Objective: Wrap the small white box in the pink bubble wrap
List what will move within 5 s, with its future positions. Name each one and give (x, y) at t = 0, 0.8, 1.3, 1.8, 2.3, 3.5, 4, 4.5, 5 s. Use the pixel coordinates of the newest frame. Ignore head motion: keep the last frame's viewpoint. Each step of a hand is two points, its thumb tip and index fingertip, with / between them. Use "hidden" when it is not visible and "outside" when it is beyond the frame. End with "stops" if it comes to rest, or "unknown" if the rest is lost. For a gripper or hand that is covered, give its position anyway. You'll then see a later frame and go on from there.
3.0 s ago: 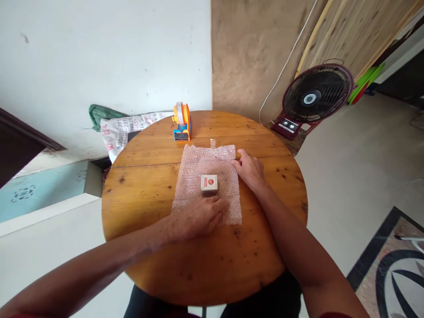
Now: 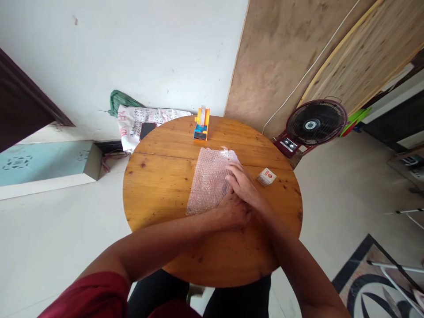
small white box with red logo: (266, 178) (266, 178) (266, 178) (266, 178) (266, 178) hidden (265, 177) (203, 159) (227, 168)
left hand: (255, 210)/(259, 203) (221, 182)/(226, 174) (219, 185)/(214, 167) (218, 186)/(214, 167) (209, 190)/(212, 165) (220, 207)/(229, 189) (219, 217)/(226, 187) (226, 208)/(228, 185) (225, 212)/(235, 184)
right hand: (230, 177)/(224, 170) (233, 174)/(228, 165) (232, 176)/(232, 164) (230, 194)/(231, 171) (236, 196)/(233, 175) (245, 175)/(243, 165) (265, 181)/(266, 175) (203, 161)/(200, 153) (226, 166)/(224, 165)

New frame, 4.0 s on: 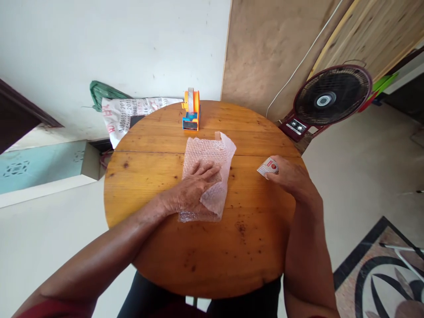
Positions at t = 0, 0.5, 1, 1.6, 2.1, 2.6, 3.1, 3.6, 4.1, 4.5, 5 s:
small white box with red logo: (268, 168) (183, 156) (220, 162) (221, 181) (217, 178) stops
left hand: (215, 218)/(223, 183) (222, 208)/(224, 182) (220, 213)/(232, 180) (200, 185)/(216, 171) stops
right hand: (268, 173)/(269, 165) (182, 158)/(181, 148) (218, 159)/(217, 159) (226, 191)/(216, 171) (221, 189)/(218, 176) (222, 190)/(217, 178) (221, 191)/(216, 177) (221, 191)/(214, 176) (221, 191)/(215, 175) (221, 188)/(219, 179) (220, 189)/(215, 174)

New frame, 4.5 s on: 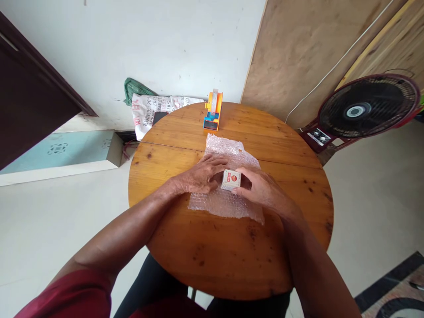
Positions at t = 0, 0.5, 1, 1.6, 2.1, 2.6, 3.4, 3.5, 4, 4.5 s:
pink bubble wrap sheet: (227, 179) (226, 180) (232, 180) (231, 180) (231, 171) (230, 171) (229, 167) (227, 167) (231, 172) (231, 174)
left hand: (213, 183)/(232, 171) (212, 182)/(232, 170) (220, 195)/(230, 189) (222, 205)/(225, 207) (223, 196)/(227, 193) (225, 188)/(225, 186) (229, 182)/(227, 182) (230, 182)/(227, 182) (235, 186)/(229, 185) (235, 185)/(228, 186)
right hand: (236, 189)/(234, 180) (235, 190)/(231, 174) (236, 189)/(233, 177) (235, 188)/(236, 180) (232, 186)/(236, 180) (240, 180)/(237, 182) (252, 182)/(246, 185) (251, 180)/(245, 184) (248, 184)/(245, 186) (239, 183)/(243, 187)

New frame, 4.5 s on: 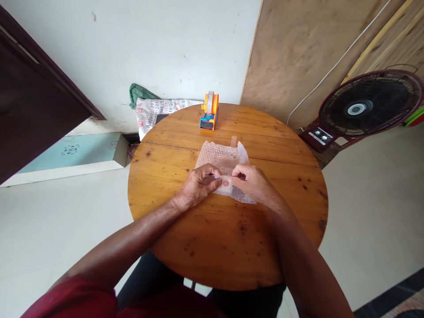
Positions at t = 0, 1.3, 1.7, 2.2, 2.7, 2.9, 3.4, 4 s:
left hand: (225, 181)/(219, 182) (222, 190)/(227, 187) (222, 188)/(227, 185) (206, 177)/(209, 171) (204, 178)/(200, 169) (205, 178)/(196, 179) (207, 177)/(198, 170) (211, 182)/(210, 183)
right hand: (230, 180)/(234, 183) (231, 174)/(232, 178) (231, 181)/(227, 190) (227, 183)/(224, 187) stops

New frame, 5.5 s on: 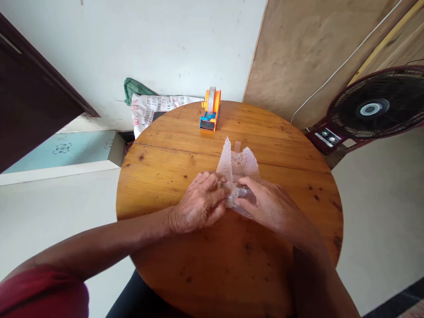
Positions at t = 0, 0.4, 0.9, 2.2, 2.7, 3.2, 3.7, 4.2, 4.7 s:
left hand: (224, 199)/(231, 193) (223, 201)/(235, 196) (223, 202)/(235, 199) (224, 202)/(235, 198) (225, 203)/(235, 200) (226, 203)/(234, 199) (223, 205)/(235, 200) stops
right hand: (241, 198)/(237, 189) (243, 180)/(238, 182) (236, 175)/(229, 164) (249, 199)/(251, 201) (247, 198)/(255, 208) (245, 192)/(252, 182) (240, 189)/(247, 170) (240, 202)/(250, 174) (239, 205)/(245, 187)

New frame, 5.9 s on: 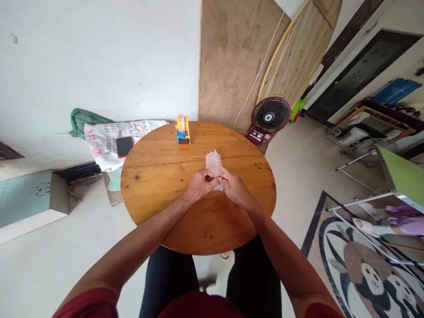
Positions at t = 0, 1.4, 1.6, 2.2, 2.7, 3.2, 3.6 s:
right hand: (224, 181)/(217, 170) (219, 166)/(212, 168) (217, 168)/(210, 166) (223, 158)/(223, 158) (216, 161)/(218, 164) (215, 161)/(219, 164) (219, 161)/(220, 164)

